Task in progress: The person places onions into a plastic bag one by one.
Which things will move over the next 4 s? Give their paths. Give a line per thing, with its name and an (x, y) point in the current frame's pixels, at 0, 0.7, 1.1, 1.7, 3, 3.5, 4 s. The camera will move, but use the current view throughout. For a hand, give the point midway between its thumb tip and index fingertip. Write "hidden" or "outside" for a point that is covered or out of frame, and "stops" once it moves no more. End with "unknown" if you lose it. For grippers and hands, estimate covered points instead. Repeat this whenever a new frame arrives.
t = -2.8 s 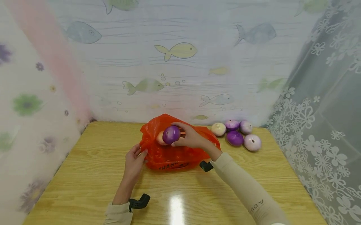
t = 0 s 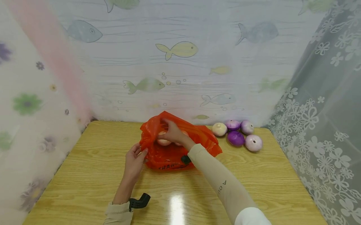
right hand: (155, 128) (159, 129) (167, 128) (190, 122) (237, 138) (247, 143) (255, 143)

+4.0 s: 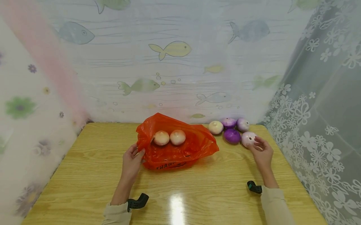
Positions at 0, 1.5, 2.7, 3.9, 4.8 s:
pale pink onion: (249, 139) (249, 140) (250, 140) (242, 134) (198, 135)
right hand: (250, 140) (250, 138) (249, 137) (242, 134) (198, 136)

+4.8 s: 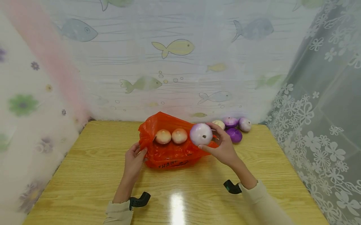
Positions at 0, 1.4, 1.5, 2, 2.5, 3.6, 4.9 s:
pale pink onion: (201, 134) (159, 113) (159, 113) (158, 116) (157, 120) (155, 127) (155, 127)
red plastic bag: (177, 146) (170, 129) stops
right hand: (201, 135) (159, 112) (159, 112) (157, 116) (156, 120) (158, 117) (209, 97)

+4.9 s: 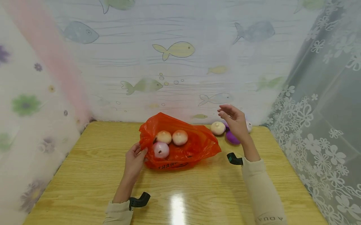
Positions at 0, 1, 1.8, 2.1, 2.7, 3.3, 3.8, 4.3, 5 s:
dark purple onion: (233, 138) (233, 138) (234, 136) (234, 136) (236, 134) (229, 128) (215, 127) (201, 128) (184, 132)
right hand: (218, 110) (235, 133) (235, 136) (234, 135) (236, 133) (230, 128) (217, 128) (203, 128) (185, 132)

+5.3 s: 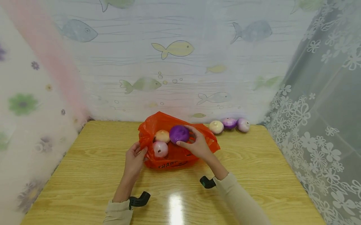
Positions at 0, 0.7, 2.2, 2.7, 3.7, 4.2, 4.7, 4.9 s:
dark purple onion: (179, 134) (177, 143) (178, 149) stops
right hand: (179, 134) (176, 141) (178, 141) (185, 130) (237, 112) (244, 121) (246, 126) (245, 127)

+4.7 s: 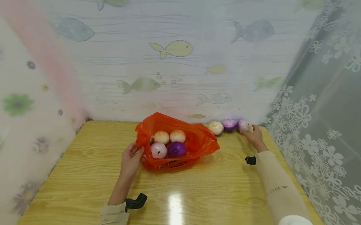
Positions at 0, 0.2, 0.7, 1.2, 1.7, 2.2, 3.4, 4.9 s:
white and lilac onion: (243, 126) (243, 126) (244, 125) (244, 125) (244, 126) (244, 126) (219, 120) (161, 128)
right hand: (246, 127) (245, 128) (244, 127) (243, 126) (243, 126) (245, 126) (219, 120) (160, 129)

